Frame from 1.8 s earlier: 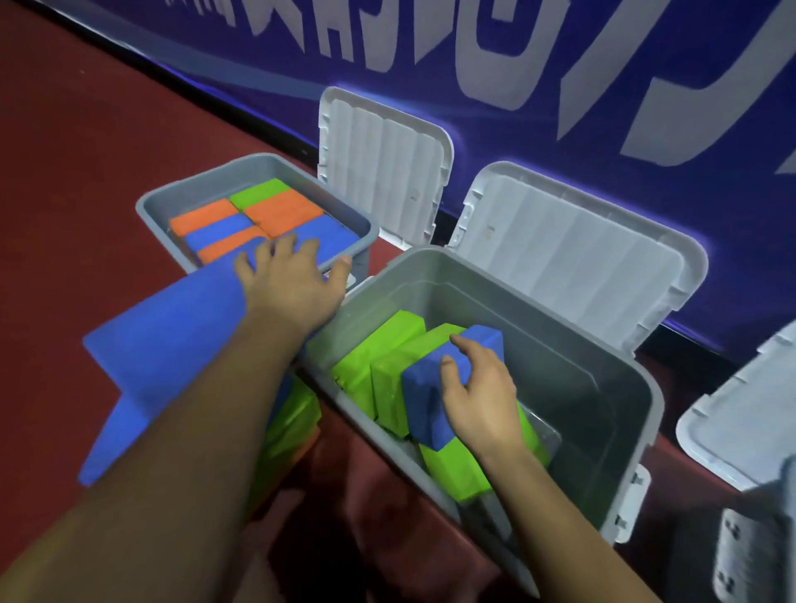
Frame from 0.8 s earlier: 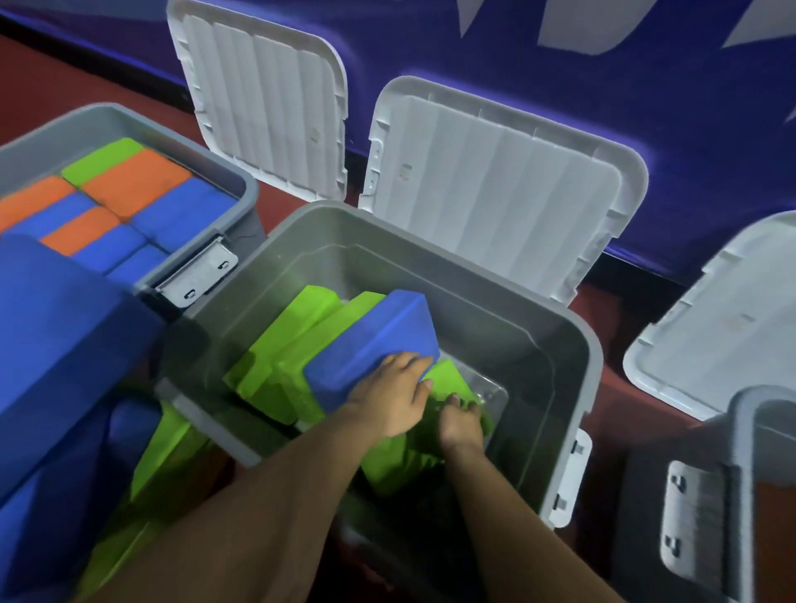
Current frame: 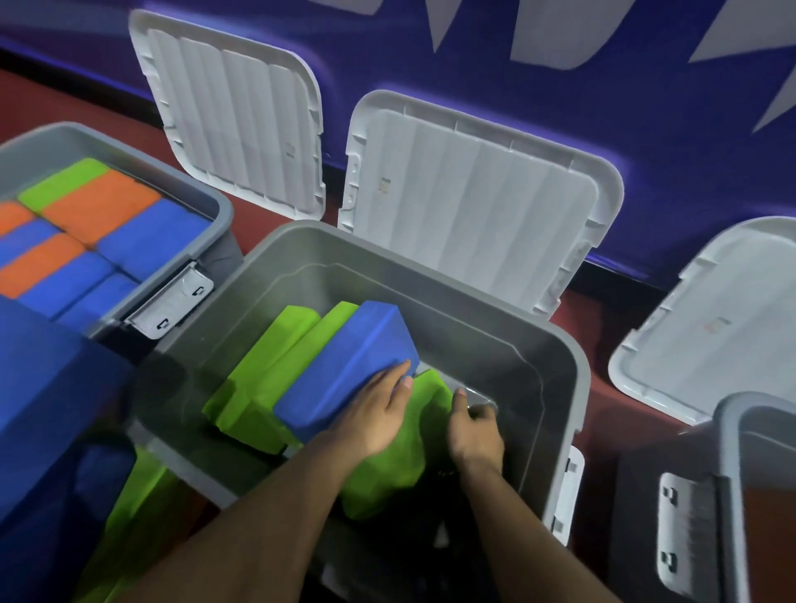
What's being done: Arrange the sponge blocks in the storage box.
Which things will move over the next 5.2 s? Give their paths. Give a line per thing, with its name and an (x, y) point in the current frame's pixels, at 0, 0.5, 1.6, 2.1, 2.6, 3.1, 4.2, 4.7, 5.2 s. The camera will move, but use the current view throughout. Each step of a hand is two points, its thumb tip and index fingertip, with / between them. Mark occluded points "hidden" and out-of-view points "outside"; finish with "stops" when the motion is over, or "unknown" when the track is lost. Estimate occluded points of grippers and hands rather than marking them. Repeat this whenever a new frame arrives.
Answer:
blue sponge block: (346, 367) (335, 388) (405, 406) (404, 397) (404, 397) (414, 414) (346, 525) outside (462, 561)
green sponge block: (400, 448) (446, 403) (498, 402) (510, 416) stops
left hand: (406, 379)/(403, 362) (435, 339)/(442, 335) (413, 352)/(421, 346) (401, 353)/(403, 344) (399, 362)/(404, 351) (406, 366)/(409, 354) (371, 340)/(393, 343) (489, 437)/(489, 411) (468, 479)/(470, 453)
right hand: (464, 391)/(462, 413) (445, 393)/(491, 357) (483, 413)/(492, 370) (425, 401)/(437, 398) (420, 382)/(416, 396) (420, 432)/(437, 408) (412, 397)/(433, 414) (496, 483)/(563, 441) (480, 506)/(529, 459)

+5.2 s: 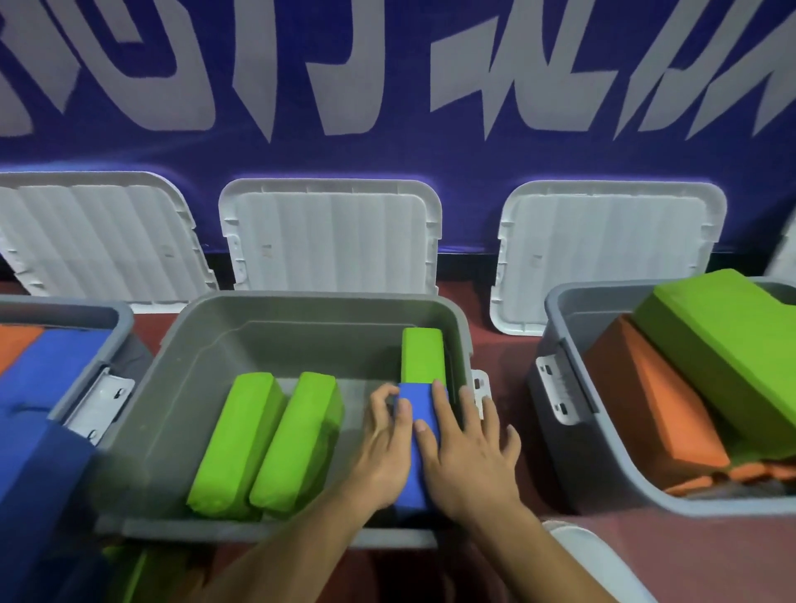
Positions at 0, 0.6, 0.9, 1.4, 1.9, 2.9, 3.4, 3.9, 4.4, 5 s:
blue sponge block: (415, 445) (429, 457) (428, 454) (423, 452) (435, 462) (427, 448) (423, 450) (420, 450) (395, 441) (395, 441)
green sponge block: (298, 443) (298, 443) (298, 443) (298, 443) (298, 443) (298, 443) (298, 443) (298, 443) (298, 443) (315, 436)
left hand: (403, 402)/(403, 395) (421, 400)/(413, 363) (420, 391)/(414, 360) (413, 398)/(413, 369) (425, 386)/(422, 355) (418, 409)/(416, 373) (418, 411)/(413, 376) (422, 415)/(414, 379) (345, 382)/(345, 350) (297, 392)/(297, 390)
right hand: (420, 419)/(440, 375) (438, 414)/(439, 377) (436, 410)/(448, 372) (436, 407)/(445, 370) (441, 410)/(452, 370) (433, 437)/(446, 406) (434, 446)/(439, 414) (426, 439)/(421, 395) (392, 410)/(399, 382) (332, 393)/(341, 394)

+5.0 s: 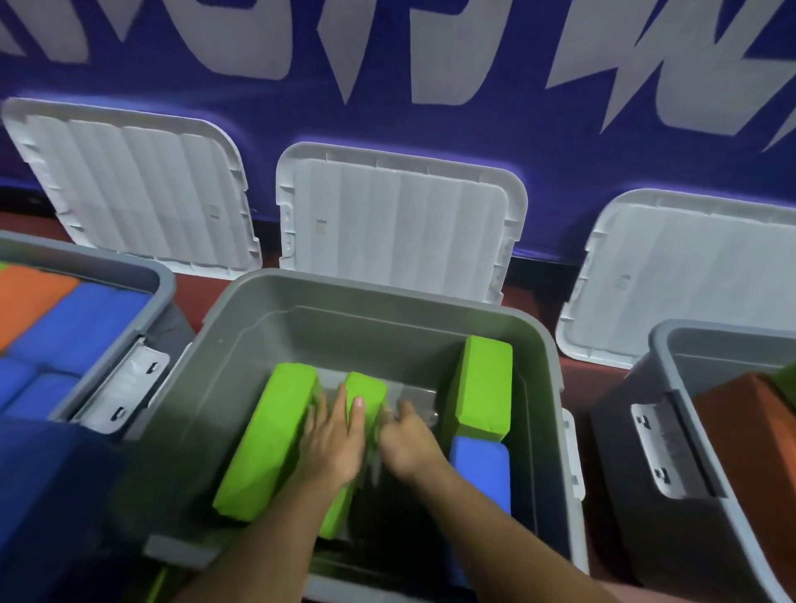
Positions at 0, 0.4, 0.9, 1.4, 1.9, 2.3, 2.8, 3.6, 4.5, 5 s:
green sponge block: (354, 445) (362, 450) (442, 365) (443, 373) (441, 378) stops
green sponge block: (267, 440) (267, 440) (267, 440) (267, 440) (267, 440) (267, 440) (296, 416) (389, 463) (427, 496) (426, 514)
left hand: (345, 398)/(342, 392) (348, 365)/(346, 357) (416, 338)/(418, 322) (414, 366)/(422, 345) (416, 358)/(413, 342) (366, 363)/(364, 343) (286, 385)/(268, 374) (354, 333)/(386, 321) (413, 418)/(413, 382) (447, 414)/(445, 374)
right hand: (387, 408)/(393, 407) (396, 361)/(411, 372) (436, 365)/(452, 332) (446, 390)/(466, 350) (438, 388)/(460, 349) (394, 379)/(406, 352) (311, 392)/(310, 402) (405, 354)/(426, 318) (425, 465)/(468, 397) (443, 462)/(476, 426)

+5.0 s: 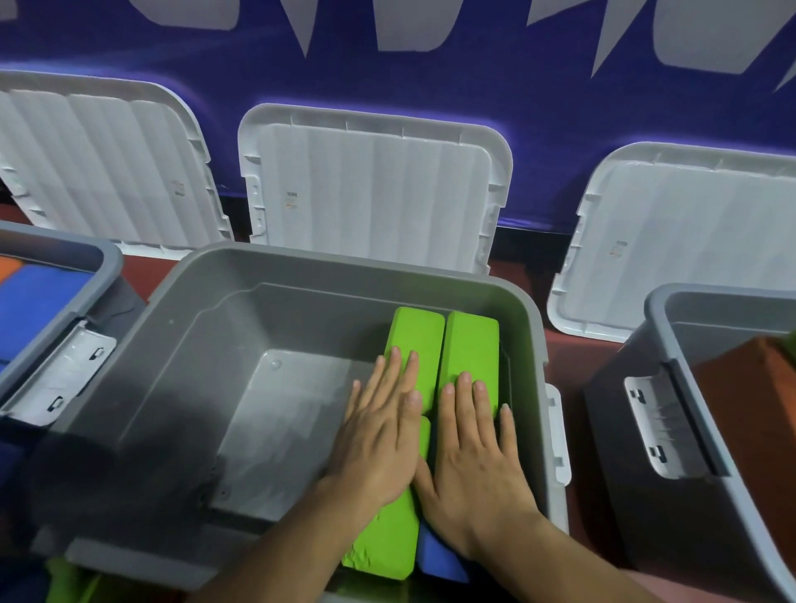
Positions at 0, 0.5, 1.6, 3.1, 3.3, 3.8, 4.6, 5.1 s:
green sponge block: (392, 504) (391, 502) (383, 476) stops
blue sponge block: outside outside outside (346, 324) (364, 319) (373, 353) (363, 351) (363, 351)
left hand: (412, 392)/(415, 350) (401, 396)/(396, 349) unknown
right hand: (414, 445)/(454, 406) (409, 440)/(439, 389) outside (288, 281)/(350, 239) (326, 283)/(370, 243) (355, 334)/(377, 300) outside/(39, 473) outside

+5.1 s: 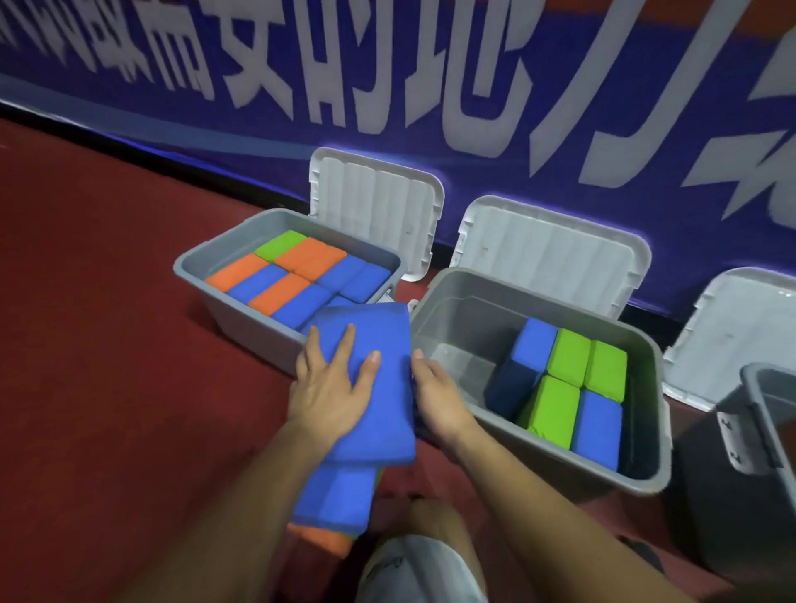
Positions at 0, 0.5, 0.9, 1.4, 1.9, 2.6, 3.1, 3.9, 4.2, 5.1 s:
blue sponge block: (367, 385) (534, 307) (521, 359) (525, 399) (520, 400) (519, 390) stops
blue sponge block: (338, 495) (338, 495) (338, 495) (338, 495) (338, 495) (339, 438) (367, 358) (526, 282) (516, 309) (503, 329)
left hand: (373, 355)/(348, 325) (547, 245)/(527, 235) (532, 294)/(539, 295) (536, 373)/(528, 349) (538, 380)/(523, 359) (352, 390)/(328, 373) (371, 330)/(347, 304) (513, 276)/(516, 261) (503, 308)/(504, 296) (447, 307)/(444, 302)
right hand: (408, 343)/(395, 374) (604, 243)/(560, 269) (538, 314)/(565, 301) (525, 388)/(539, 374) (517, 398)/(533, 369) (375, 388)/(384, 377) (431, 304)/(426, 320) (522, 289)/(536, 273) (511, 311)/(523, 301) (464, 318)/(471, 308)

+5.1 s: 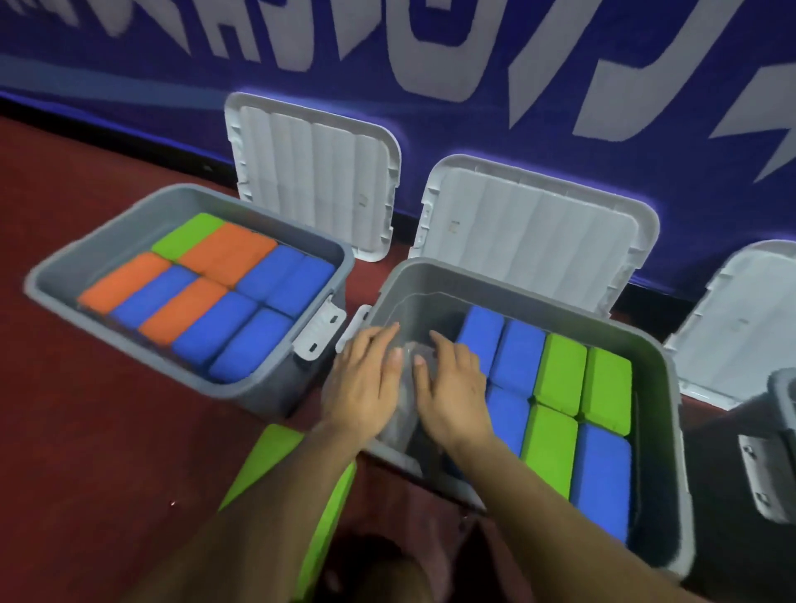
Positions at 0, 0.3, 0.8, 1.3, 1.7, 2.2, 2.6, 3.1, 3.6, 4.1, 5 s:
green sponge block: (280, 485) (274, 550) (270, 514) (294, 412) (494, 394) (467, 406) (454, 414) (448, 420) stops
green sponge block: outside outside outside outside outside outside outside outside outside (245, 554) outside
left hand: (394, 347)/(393, 328) (270, 464)/(269, 439) (247, 483)/(219, 452) (330, 377)/(295, 292) (518, 337)/(466, 261) (468, 337)/(468, 308) (454, 371)/(459, 346) (452, 386)/(446, 361) (303, 449)/(290, 408) (263, 512)/(236, 478) (357, 357)/(312, 280)
right hand: (420, 356)/(431, 334) (317, 465)/(328, 444) (291, 488)/(338, 445) (369, 400)/(411, 434) (512, 360)/(551, 322) (481, 362)/(508, 323) (462, 387)/(483, 362) (459, 399)/(479, 368) (332, 442)/(343, 398) (291, 512)/(327, 472) (437, 370)/(462, 363)

